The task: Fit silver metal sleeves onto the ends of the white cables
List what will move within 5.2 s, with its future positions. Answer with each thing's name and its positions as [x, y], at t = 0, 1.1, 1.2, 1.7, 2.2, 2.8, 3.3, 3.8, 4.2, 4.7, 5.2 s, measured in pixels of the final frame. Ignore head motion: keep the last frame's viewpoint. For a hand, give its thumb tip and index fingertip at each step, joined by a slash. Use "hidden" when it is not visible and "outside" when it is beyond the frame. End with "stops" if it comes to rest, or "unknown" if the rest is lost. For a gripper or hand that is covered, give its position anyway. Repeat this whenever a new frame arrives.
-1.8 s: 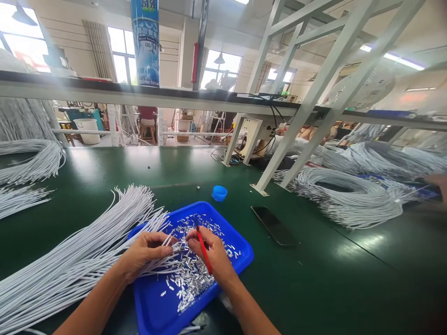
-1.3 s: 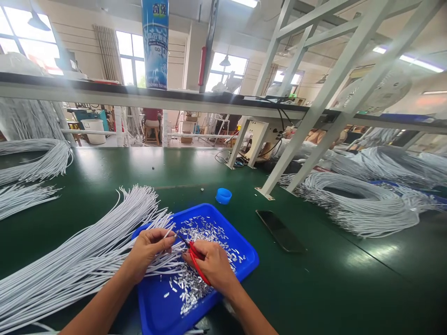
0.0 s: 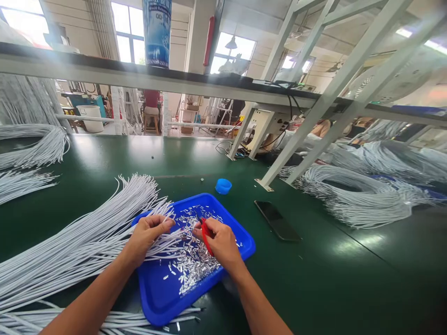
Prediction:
red-handled scissors: [205, 234] [207, 228] [210, 229] [194, 242] [222, 227] [197, 244] [196, 248] [193, 247] [201, 238] [202, 233] [224, 209]
bunch of white cables: [87, 265] [89, 262] [88, 267] [84, 267] [83, 269] [82, 267] [79, 270] [80, 268] [88, 265] [98, 255] [89, 255]
left hand: [225, 225]/[221, 234] [232, 244]/[230, 245] [232, 243]/[229, 244] [231, 237]/[225, 248] [233, 242]/[230, 239] [224, 228]/[224, 230] [226, 229]/[225, 231] [225, 226]/[224, 235] [233, 238]/[226, 249] [232, 237]/[232, 242] [217, 258]/[226, 226]
right hand: [239, 233]/[244, 237] [245, 226]/[246, 238] [248, 222]/[249, 233] [235, 239]/[234, 242] [260, 217]/[259, 229] [232, 242]/[247, 252] [232, 246]/[251, 254] [231, 246]/[245, 254] [235, 234]/[231, 239] [238, 232]/[240, 238] [266, 213]/[267, 225]

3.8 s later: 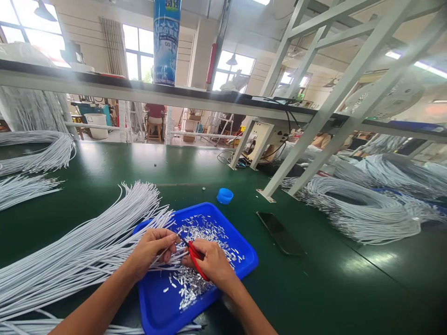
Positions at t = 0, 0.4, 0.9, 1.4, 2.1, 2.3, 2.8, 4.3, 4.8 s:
red-handled scissors: [194, 256] [203, 247] [204, 242] [226, 218] [220, 218] [218, 223] [203, 238] [203, 261] [210, 261]
bunch of white cables: [87, 272] [95, 269] [105, 259] [95, 260] [46, 323] [35, 324] [77, 292] hidden hidden
left hand: [227, 236]/[226, 245] [235, 248]/[227, 260] [234, 248]/[233, 253] [218, 268]/[228, 236] outside/[208, 313] [201, 312]/[215, 300] [230, 247]/[227, 245] [228, 244]/[226, 251] [233, 257]/[229, 261]
right hand: [232, 257]/[247, 266] [237, 245]/[233, 249] [240, 242]/[242, 249] [268, 223]/[269, 236] [262, 227]/[263, 238] [260, 229]/[261, 241] [243, 242]/[244, 246] [236, 251]/[235, 254] [246, 240]/[250, 254]

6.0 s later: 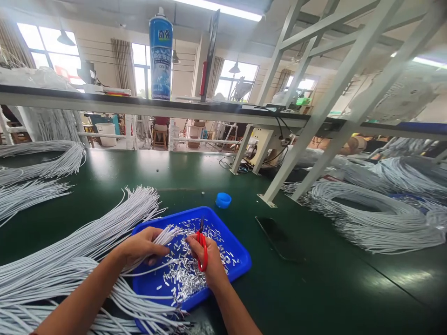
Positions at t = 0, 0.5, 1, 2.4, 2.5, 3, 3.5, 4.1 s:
red-handled scissors: [202, 248] [194, 252] [192, 264] [198, 247] [209, 242] [198, 246] [203, 249] [202, 247]
bunch of white cables: [115, 262] [125, 260] [119, 260] [122, 264] [121, 262] [128, 258] [117, 258] [127, 255]
left hand: [217, 255]/[216, 253] [222, 254]/[220, 252] [215, 239]/[213, 243] [223, 250]/[216, 255] [221, 251]/[218, 249] [224, 253]/[225, 251] [221, 240]/[219, 244] [227, 243]/[225, 244]
right hand: [235, 240]/[236, 247] [224, 250]/[224, 250] [223, 257]/[233, 267] [236, 236]/[237, 247] [249, 229]/[249, 242] [230, 242]/[227, 241] [232, 243]/[233, 247] [233, 245]/[232, 242]

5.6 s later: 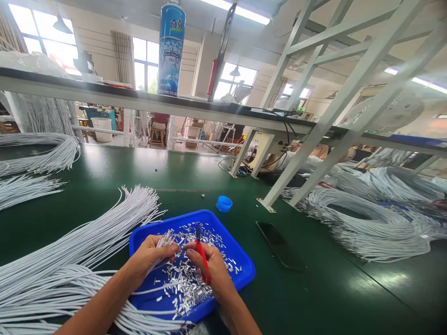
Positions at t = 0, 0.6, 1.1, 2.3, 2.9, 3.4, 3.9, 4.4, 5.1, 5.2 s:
red-handled scissors: [202, 255] [199, 262] [207, 253] [191, 267] [201, 256] [213, 249] [190, 269] [191, 273] [189, 276] [188, 277]
bunch of white cables: [117, 274] [121, 276] [119, 277] [116, 274] [120, 269] [121, 270] [119, 278] [113, 282] [113, 288] [111, 289]
left hand: [229, 249]/[226, 255] [233, 263]/[227, 266] [233, 260]/[231, 267] [225, 246]/[225, 253] [226, 248]/[223, 254] [226, 253]/[229, 251] [223, 252]/[219, 250] [221, 246]/[219, 250] [224, 248]/[222, 252] [223, 249]/[222, 255]
right hand: [235, 252]/[233, 254] [236, 254]/[234, 261] [240, 248]/[243, 251] [229, 262]/[245, 278] [236, 250]/[232, 251] [251, 240]/[248, 251] [229, 262]/[242, 274] [231, 267]/[248, 278] [227, 264]/[242, 280] [227, 265]/[241, 280]

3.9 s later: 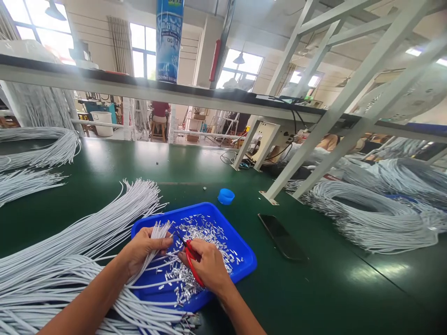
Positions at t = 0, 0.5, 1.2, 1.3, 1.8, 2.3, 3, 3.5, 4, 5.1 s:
red-handled scissors: [191, 260] [193, 263] [190, 266] [189, 267] [199, 255] [205, 247] [199, 249] [198, 251] [195, 255] [189, 260]
bunch of white cables: [120, 268] [115, 271] [115, 277] [113, 279] [121, 276] [122, 270] [123, 266] [123, 266] [120, 268] [115, 268]
left hand: [223, 243]/[219, 241] [222, 237]/[219, 241] [225, 240]/[223, 243] [223, 240]/[223, 246] [229, 249]/[225, 254] [227, 247]/[232, 243] [228, 245]/[226, 243] [226, 254]/[226, 247] [223, 240]/[220, 242] [222, 234]/[218, 244]
right hand: [230, 253]/[242, 265] [231, 258]/[248, 268] [228, 255]/[242, 270] [228, 256]/[241, 270] [230, 248]/[229, 254] [237, 242]/[239, 240] [233, 246]/[231, 246] [232, 248]/[232, 252] [230, 248]/[229, 250] [226, 260]/[234, 265]

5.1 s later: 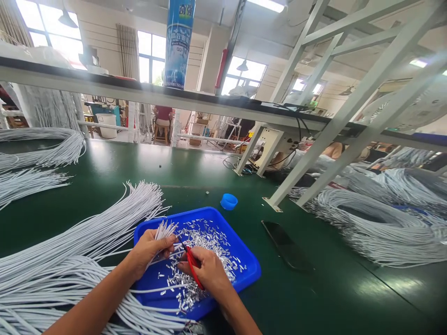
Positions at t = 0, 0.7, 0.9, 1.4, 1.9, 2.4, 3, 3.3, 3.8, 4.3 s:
red-handled scissors: [191, 263] [200, 255] [197, 261] [202, 258] [195, 265] [192, 264] [187, 259] [215, 248] [200, 252] [196, 260]
left hand: [227, 239]/[222, 248] [233, 253]/[227, 259] [232, 255]/[229, 259] [228, 244]/[224, 242] [227, 242]/[225, 241] [226, 241]/[222, 252] [231, 253]/[225, 259] [231, 249]/[228, 251] [230, 244]/[227, 246] [229, 241]/[228, 242]
right hand: [229, 265]/[237, 271] [239, 247]/[238, 260] [240, 248]/[243, 260] [236, 253]/[241, 257] [233, 261]/[250, 273] [230, 260]/[245, 273] [234, 255]/[237, 265] [253, 237]/[252, 247] [236, 251]/[236, 254] [233, 259]/[249, 274]

